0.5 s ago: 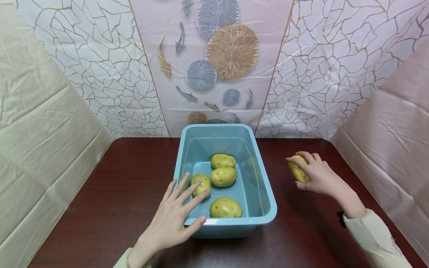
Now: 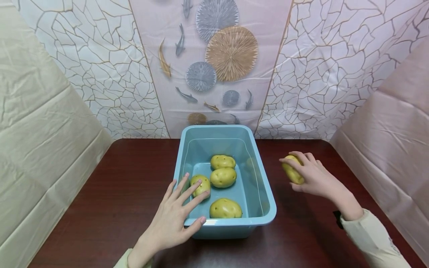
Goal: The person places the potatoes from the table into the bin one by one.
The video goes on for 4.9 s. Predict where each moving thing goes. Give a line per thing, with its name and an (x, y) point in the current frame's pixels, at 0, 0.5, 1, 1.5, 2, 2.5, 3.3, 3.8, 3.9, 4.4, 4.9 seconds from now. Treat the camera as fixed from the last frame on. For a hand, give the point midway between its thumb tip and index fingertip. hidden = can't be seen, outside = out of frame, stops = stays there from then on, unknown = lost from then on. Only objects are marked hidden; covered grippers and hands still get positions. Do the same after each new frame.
yellow potato: (294, 170) (289, 169) (285, 167) (281, 167) (274, 167) (272, 166) (263, 167) (260, 161) (258, 160) (252, 157) (248, 151)
right hand: (289, 171) (284, 171) (281, 171) (276, 171) (269, 171) (265, 171) (257, 172) (253, 166) (252, 166) (246, 163) (243, 157)

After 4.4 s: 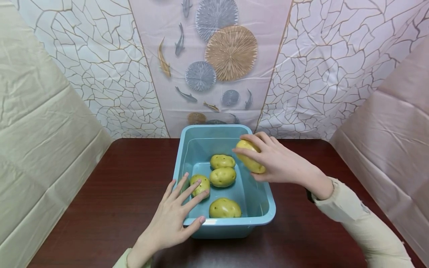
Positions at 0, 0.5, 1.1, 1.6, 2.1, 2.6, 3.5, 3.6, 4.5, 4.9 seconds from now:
yellow potato: (251, 156) (247, 150) (241, 144) (238, 141) (238, 139) (220, 196) stops
right hand: (245, 163) (242, 156) (236, 151) (234, 147) (233, 146) (233, 148) (237, 151) (237, 151) (244, 158) (247, 163)

